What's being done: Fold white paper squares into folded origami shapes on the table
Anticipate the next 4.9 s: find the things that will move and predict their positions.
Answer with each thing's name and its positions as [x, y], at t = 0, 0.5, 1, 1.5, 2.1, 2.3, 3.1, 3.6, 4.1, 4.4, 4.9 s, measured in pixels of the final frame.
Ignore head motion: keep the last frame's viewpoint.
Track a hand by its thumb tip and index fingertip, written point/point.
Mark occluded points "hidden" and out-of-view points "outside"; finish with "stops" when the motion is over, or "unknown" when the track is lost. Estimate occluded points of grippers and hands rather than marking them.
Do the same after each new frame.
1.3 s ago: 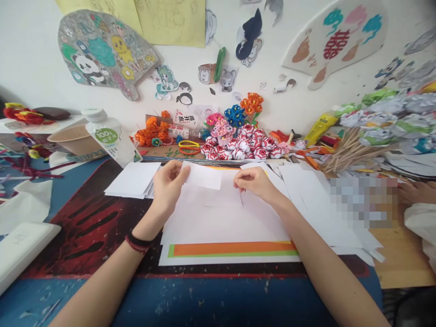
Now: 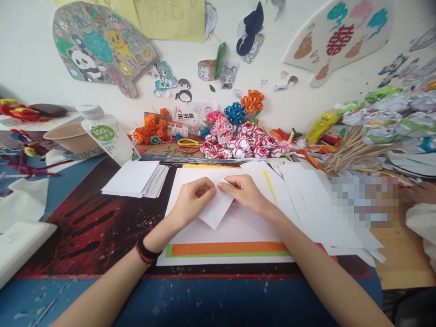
white paper square: [217, 207] [224, 194] [229, 178] [222, 190] [220, 195] [221, 200] [212, 176] [216, 180] [220, 171] [225, 171] [222, 187]
left hand: [215, 190]/[215, 195] [217, 188]/[216, 192] [206, 176]/[205, 174] [214, 184]/[212, 189] [212, 182]/[208, 190] [213, 183]/[211, 191] [201, 175]/[199, 169] [218, 193]/[213, 167] [211, 180]/[214, 167] [214, 183]/[216, 168] [205, 178]/[206, 185]
right hand: [219, 184]/[230, 195] [231, 173]/[239, 185] [239, 164]/[239, 176] [230, 173]/[228, 174] [221, 189]/[220, 191] [222, 191]/[220, 194] [228, 178]/[228, 186] [229, 173]/[229, 181] [222, 184]/[216, 173] [221, 183]/[215, 169] [232, 184]/[225, 182]

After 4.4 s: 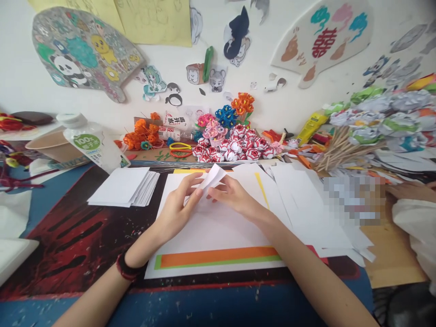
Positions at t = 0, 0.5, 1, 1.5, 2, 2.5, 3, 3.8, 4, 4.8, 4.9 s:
white paper square: [213, 178] [212, 194] [204, 193] [206, 193] [206, 184] [203, 200] [217, 190] [211, 209] [211, 209] [211, 208] [212, 203]
left hand: [202, 190]/[204, 175] [194, 185]/[196, 191] [189, 180]/[189, 178] [189, 182]/[185, 171] [208, 200]/[209, 179] [203, 188]/[205, 190] [210, 182]/[209, 190] [212, 191]/[211, 199] [212, 192]/[211, 199] [210, 192]/[207, 197] [210, 192]/[206, 196]
right hand: [208, 190]/[203, 175] [219, 191]/[213, 188] [217, 186]/[209, 189] [210, 199]/[205, 201] [210, 198]/[208, 199] [206, 177]/[206, 183] [219, 175]/[223, 182] [211, 186]/[214, 194] [212, 187]/[215, 194] [213, 187]/[212, 190] [216, 184]/[214, 186]

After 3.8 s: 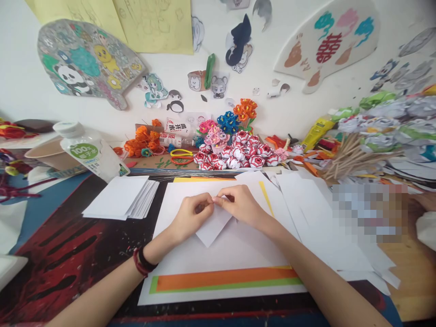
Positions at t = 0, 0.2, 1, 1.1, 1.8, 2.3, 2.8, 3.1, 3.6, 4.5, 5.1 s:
white paper square: [213, 223] [213, 224] [213, 223] [214, 217] [222, 192] [223, 209] [219, 206] [201, 187] [218, 199] [207, 199] [212, 200]
left hand: [214, 204]/[213, 212] [214, 204]/[213, 212] [212, 205]/[209, 210] [212, 205]/[208, 209] [204, 191]/[201, 194] [207, 195]/[204, 197] [203, 192]/[199, 194] [184, 180]/[181, 184] [196, 187]/[197, 193] [191, 189]/[194, 192] [202, 195]/[200, 196]
right hand: [213, 198]/[217, 207] [214, 199]/[218, 207] [215, 199]/[214, 202] [218, 196]/[216, 198] [233, 179]/[225, 180] [226, 199]/[225, 203] [234, 198]/[234, 202] [236, 189]/[234, 192] [225, 187]/[227, 189] [210, 193]/[211, 195] [216, 196]/[213, 197]

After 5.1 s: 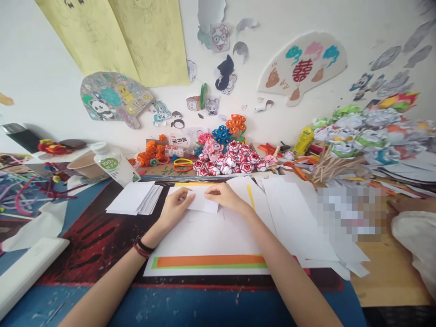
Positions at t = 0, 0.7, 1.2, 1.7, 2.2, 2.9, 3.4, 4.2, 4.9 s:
white paper square: [202, 200] [201, 198] [198, 201] [199, 203] [202, 211] [202, 213] [189, 198] [197, 208] [176, 189]
left hand: [194, 195]/[194, 196] [192, 193]/[192, 195] [196, 192]/[197, 195] [192, 191]/[193, 189] [196, 197]/[197, 200] [197, 198]/[197, 201] [180, 187]/[180, 188] [191, 196]/[192, 199] [168, 180]/[168, 183]
right hand: [205, 196]/[204, 198] [206, 194]/[205, 195] [199, 191]/[202, 192] [204, 196]/[206, 199] [202, 202]/[205, 207] [206, 203]/[210, 207] [207, 192]/[209, 198] [202, 203]/[207, 208] [205, 201]/[206, 206]

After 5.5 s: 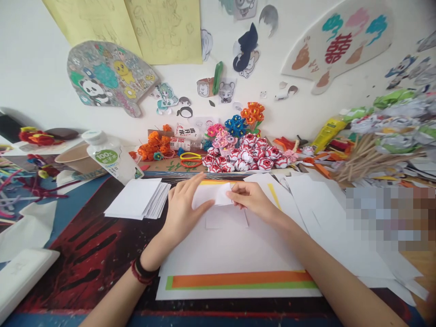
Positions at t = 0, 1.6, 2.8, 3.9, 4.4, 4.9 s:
white paper square: [213, 194] [215, 194] [219, 227] [215, 222] [219, 223] [221, 226]
left hand: [212, 200]/[206, 176] [215, 204]/[216, 200] [220, 209]/[217, 215] unknown
right hand: [226, 193]/[233, 199] [224, 203]/[226, 198] [221, 204]/[224, 209] [219, 220]/[213, 209] [225, 198]/[224, 203] [226, 197]/[228, 205]

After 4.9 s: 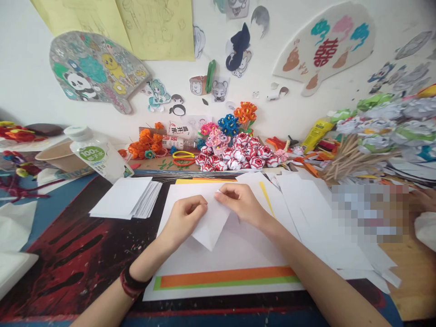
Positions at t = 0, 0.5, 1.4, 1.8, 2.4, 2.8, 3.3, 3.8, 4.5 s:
white paper square: [211, 224] [226, 193] [220, 189] [216, 193] [217, 221] [216, 224] [214, 227] [214, 228] [217, 218]
left hand: [206, 206]/[203, 216] [202, 199]/[202, 199] [217, 206]/[214, 192] [204, 194]/[208, 189] [214, 196]/[212, 198] [212, 198]/[213, 202] [211, 197]/[211, 199] [210, 196]/[211, 198] [209, 194]/[208, 195]
right hand: [215, 195]/[219, 203] [234, 174]/[236, 182] [221, 187]/[214, 180] [225, 184]/[221, 185] [217, 196]/[217, 199] [216, 200]/[216, 203] [215, 198]/[216, 201] [215, 197]/[215, 200] [217, 193]/[216, 195]

